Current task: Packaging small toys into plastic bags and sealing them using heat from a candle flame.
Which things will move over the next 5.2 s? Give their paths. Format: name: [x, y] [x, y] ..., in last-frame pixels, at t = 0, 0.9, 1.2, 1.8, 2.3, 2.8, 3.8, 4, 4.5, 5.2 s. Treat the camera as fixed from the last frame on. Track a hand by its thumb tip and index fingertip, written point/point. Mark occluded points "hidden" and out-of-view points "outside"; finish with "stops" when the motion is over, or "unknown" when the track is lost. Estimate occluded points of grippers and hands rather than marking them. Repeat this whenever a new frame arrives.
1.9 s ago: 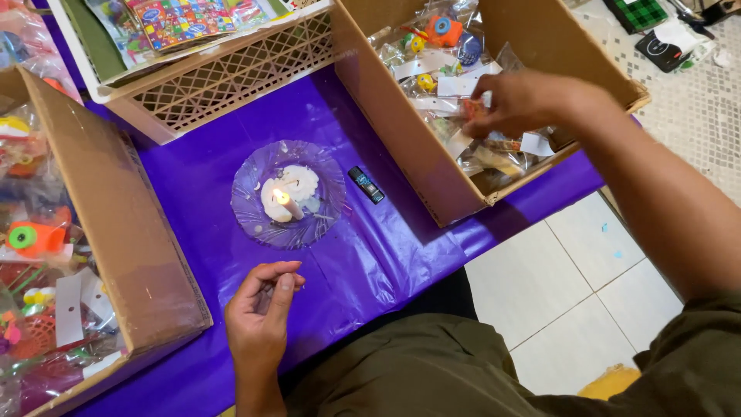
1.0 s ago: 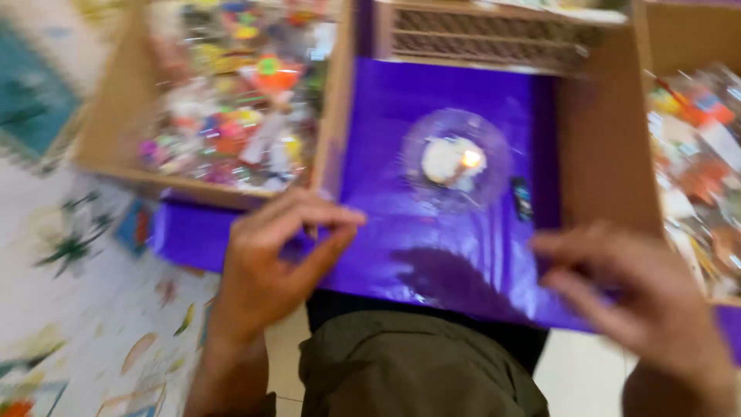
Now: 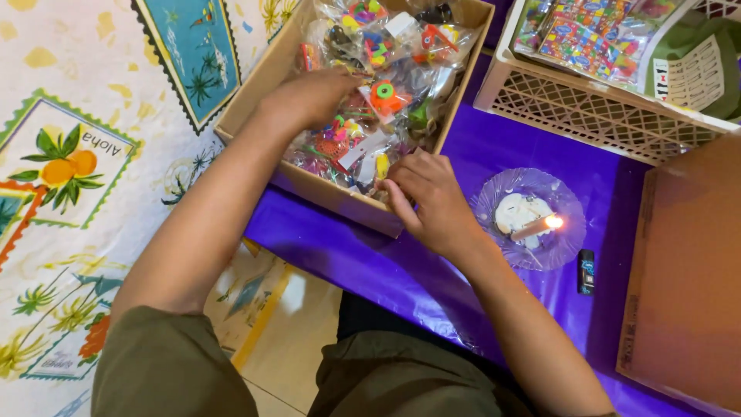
clear bag of small multicolored toys: hidden [410, 157] [456, 292] [485, 323] [481, 321] [483, 318] [483, 317] [485, 318] [491, 319] [492, 324]
left hand: [314, 108]/[365, 82] [407, 125]/[416, 114] [485, 249]/[508, 185] [486, 298]/[490, 294] [470, 285]/[473, 282] [471, 290]/[485, 292] [450, 302]/[481, 283] [450, 300]/[479, 282] [446, 293]/[467, 269] [484, 281]/[485, 279]
right hand: [385, 181]/[382, 189] [418, 184]/[462, 121] [472, 268]/[484, 250] [508, 309]/[521, 286] [497, 299]/[498, 289] [513, 309]/[496, 290] [510, 316]/[492, 289] [520, 318]/[497, 291] [536, 317]/[509, 296] [525, 332]/[514, 302]

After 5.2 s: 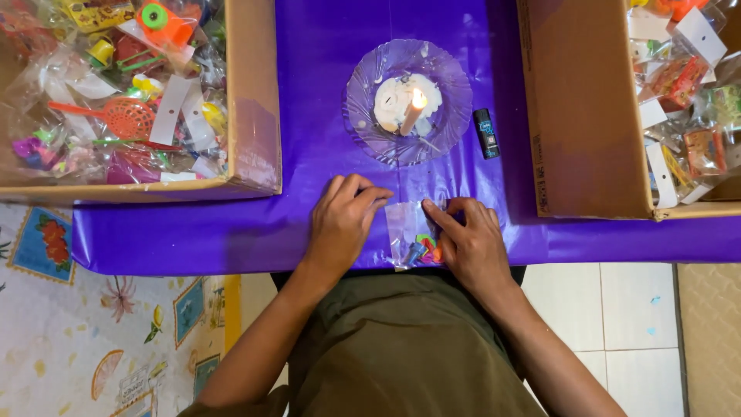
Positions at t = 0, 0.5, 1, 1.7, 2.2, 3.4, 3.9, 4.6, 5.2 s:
clear bag of small multicolored toys: [415, 236] [410, 236] [400, 236] stops
left hand: [386, 201]/[386, 198] [364, 202]/[384, 188] [374, 227]/[392, 209] [369, 232]/[387, 205] [363, 231]/[379, 206] [383, 206]/[374, 202] [381, 206]/[380, 201] [376, 210]/[373, 217] [376, 215]/[380, 215]
right hand: [448, 228]/[427, 206] [440, 230]/[422, 206] [424, 222]/[406, 201] [433, 211]/[415, 208] [437, 209]/[418, 205] [414, 210]/[411, 192] [413, 212]/[414, 201] [425, 207]/[419, 210] [419, 207]/[415, 207]

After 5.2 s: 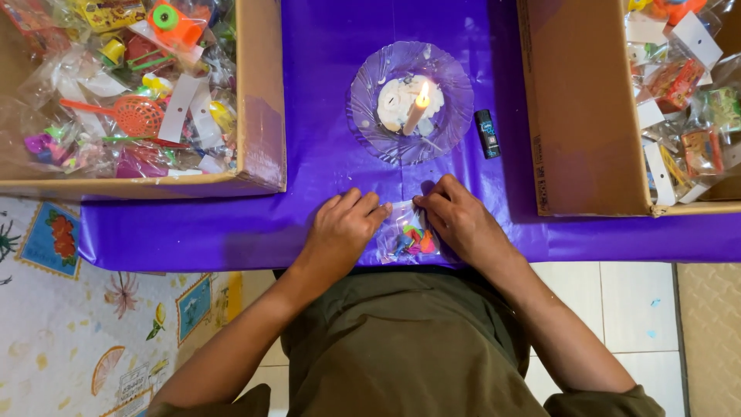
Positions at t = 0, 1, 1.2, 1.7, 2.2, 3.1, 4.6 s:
clear bag of small multicolored toys: [408, 233] [403, 235] [401, 234] [407, 234] [408, 233] [390, 235] [403, 233]
left hand: [380, 212]/[384, 213] [375, 223]/[391, 209] [376, 221]/[390, 208] [373, 221]/[381, 211] [365, 226]/[379, 211] [363, 230]/[377, 214] [377, 209]/[375, 205]
right hand: [422, 205]/[418, 205] [428, 214]/[403, 201] [420, 220]/[400, 208] [422, 215]/[417, 207] [430, 213]/[426, 206] [405, 223]/[395, 198] [413, 203]/[413, 200]

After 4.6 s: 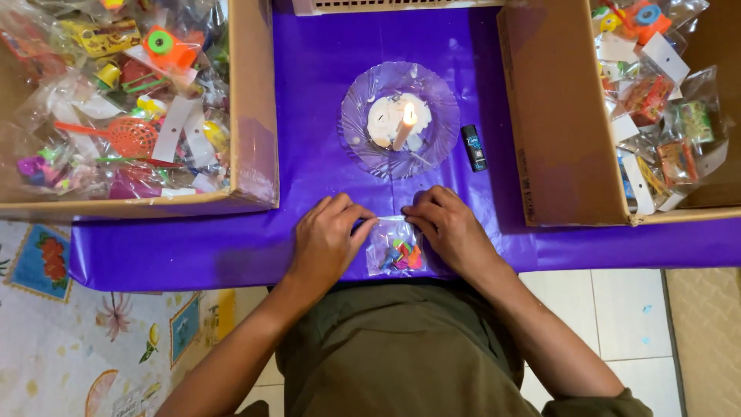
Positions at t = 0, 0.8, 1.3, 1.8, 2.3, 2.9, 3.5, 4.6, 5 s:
left hand: [371, 223]/[368, 219] [370, 220]/[370, 218] [370, 218]/[367, 224] [372, 223]/[369, 228] [370, 238]/[385, 221] [369, 230]/[377, 223] [362, 231]/[362, 227] [359, 233]/[363, 223] [357, 237]/[365, 224]
right hand: [406, 216]/[406, 214] [412, 220]/[410, 215] [420, 215]/[414, 218] [418, 221]/[409, 222] [419, 220]/[403, 215] [429, 223]/[401, 217] [450, 219]/[417, 218] [433, 226]/[406, 222] [452, 226]/[425, 220]

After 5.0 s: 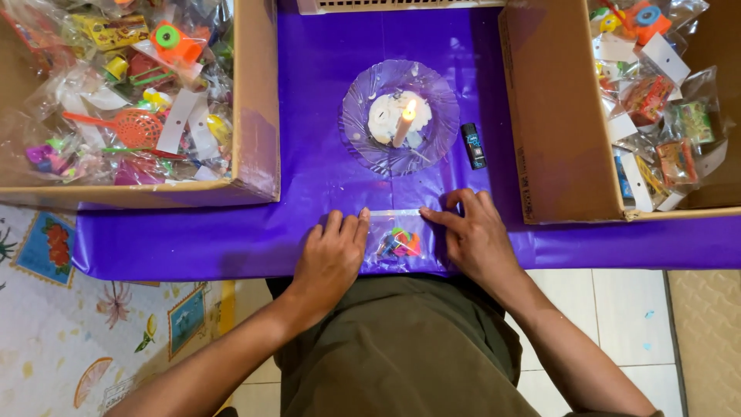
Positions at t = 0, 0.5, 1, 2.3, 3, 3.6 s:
clear bag of small multicolored toys: [397, 239] [393, 238] [388, 233] [387, 229] [388, 228] [398, 217]
left hand: [356, 231]/[364, 219] [354, 219]/[364, 212] [388, 214]/[382, 200] [368, 200]/[370, 201] [374, 200]/[372, 201] [390, 207]/[387, 202]
right hand: [450, 223]/[424, 216] [410, 216]/[410, 203] [409, 214]/[407, 205] [404, 203]/[401, 197] [402, 204]/[402, 201] [397, 215]/[400, 195]

